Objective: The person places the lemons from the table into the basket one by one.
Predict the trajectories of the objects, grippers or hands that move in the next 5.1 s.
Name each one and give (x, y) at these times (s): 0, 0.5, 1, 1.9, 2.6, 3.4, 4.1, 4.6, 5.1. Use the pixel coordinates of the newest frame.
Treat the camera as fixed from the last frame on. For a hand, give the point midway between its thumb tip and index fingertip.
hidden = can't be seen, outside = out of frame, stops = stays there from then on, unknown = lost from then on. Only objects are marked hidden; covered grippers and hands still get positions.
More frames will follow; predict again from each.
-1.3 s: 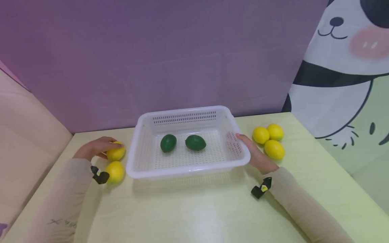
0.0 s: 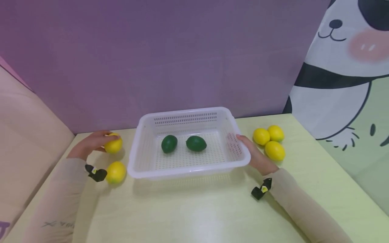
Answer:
yellow lemon: (113, 143) (115, 136) (121, 128) (141, 127) (148, 134) (157, 147) (163, 155) (164, 159) (163, 161)
left hand: (117, 136) (121, 129) (127, 121) (149, 121) (157, 130) (165, 142) (171, 151) (173, 155) (173, 158)

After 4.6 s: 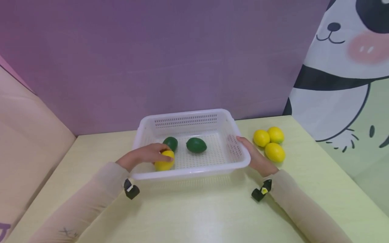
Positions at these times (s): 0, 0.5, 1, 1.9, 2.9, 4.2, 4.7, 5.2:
left hand: (173, 156) (173, 160) (173, 162) (170, 151) (146, 142) (127, 154) (124, 161) (125, 168)

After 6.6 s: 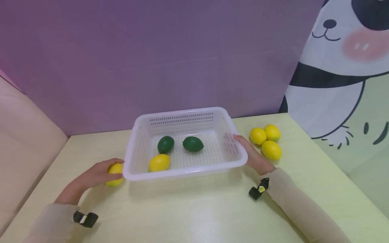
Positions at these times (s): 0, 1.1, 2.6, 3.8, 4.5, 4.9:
yellow lemon: (115, 174) (110, 157) (142, 128) (176, 129) (187, 132) (193, 133)
left hand: (126, 170) (120, 151) (152, 123) (186, 126) (197, 129) (203, 130)

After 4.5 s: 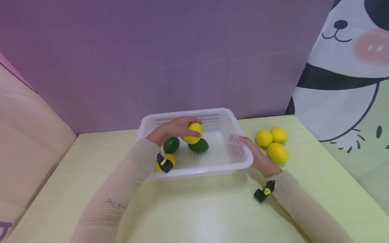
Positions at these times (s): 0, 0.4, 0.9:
yellow lemon: (193, 133) (199, 134) (207, 137)
left hand: (203, 130) (209, 131) (217, 135)

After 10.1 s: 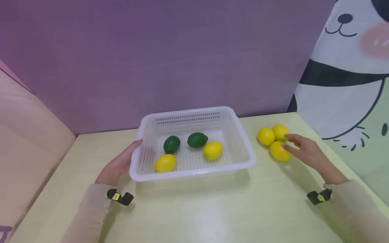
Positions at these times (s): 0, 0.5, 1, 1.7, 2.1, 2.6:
yellow lemon: (280, 151) (280, 150) (278, 149) (279, 148) (279, 142) (271, 136)
right hand: (283, 141) (278, 147) (276, 149) (277, 147) (276, 141) (268, 135)

